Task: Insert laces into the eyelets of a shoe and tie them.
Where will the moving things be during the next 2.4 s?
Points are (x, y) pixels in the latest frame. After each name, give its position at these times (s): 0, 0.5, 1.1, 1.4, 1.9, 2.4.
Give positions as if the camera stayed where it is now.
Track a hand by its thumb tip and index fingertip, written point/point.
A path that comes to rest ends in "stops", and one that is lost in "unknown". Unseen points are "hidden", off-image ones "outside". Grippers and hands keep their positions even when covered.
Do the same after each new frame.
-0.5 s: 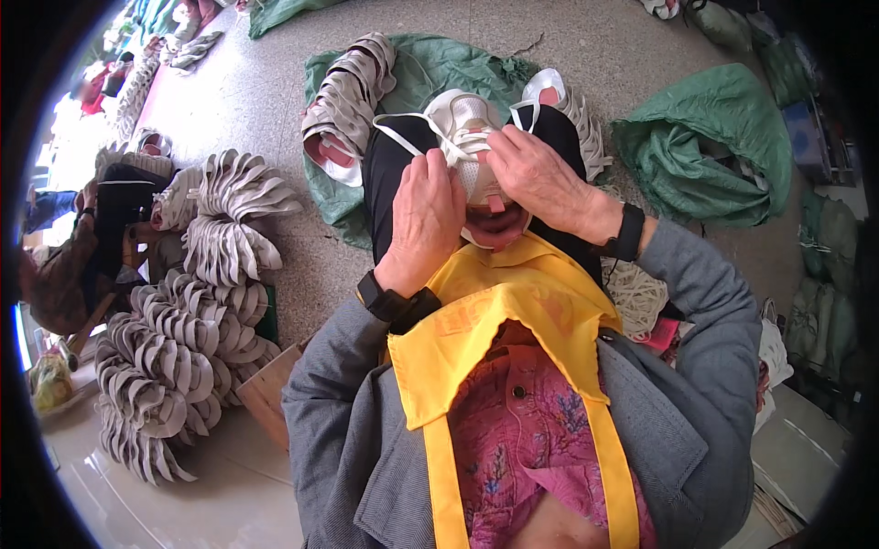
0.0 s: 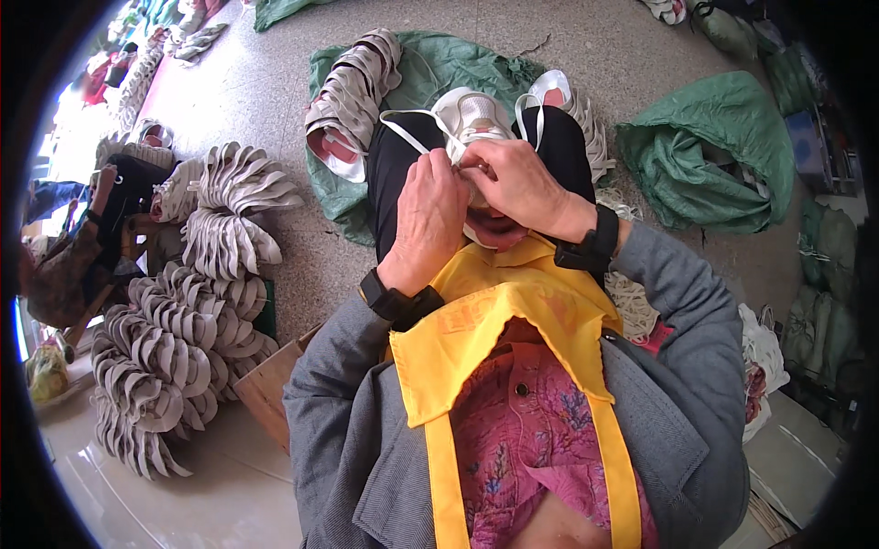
white shoelace: (463, 141) (466, 137) (476, 149) (480, 138) (485, 134) (482, 145)
left hand: (458, 182)/(448, 170) (454, 174)/(450, 164) (460, 181)/(455, 168) (500, 184)/(490, 168) (503, 175)/(496, 168) (445, 174)/(434, 162)
right hand: (467, 171)/(468, 162) (470, 168)/(475, 162) (510, 161)/(514, 165) (502, 143)/(504, 150) (506, 126)/(500, 139) (512, 139)/(512, 153)

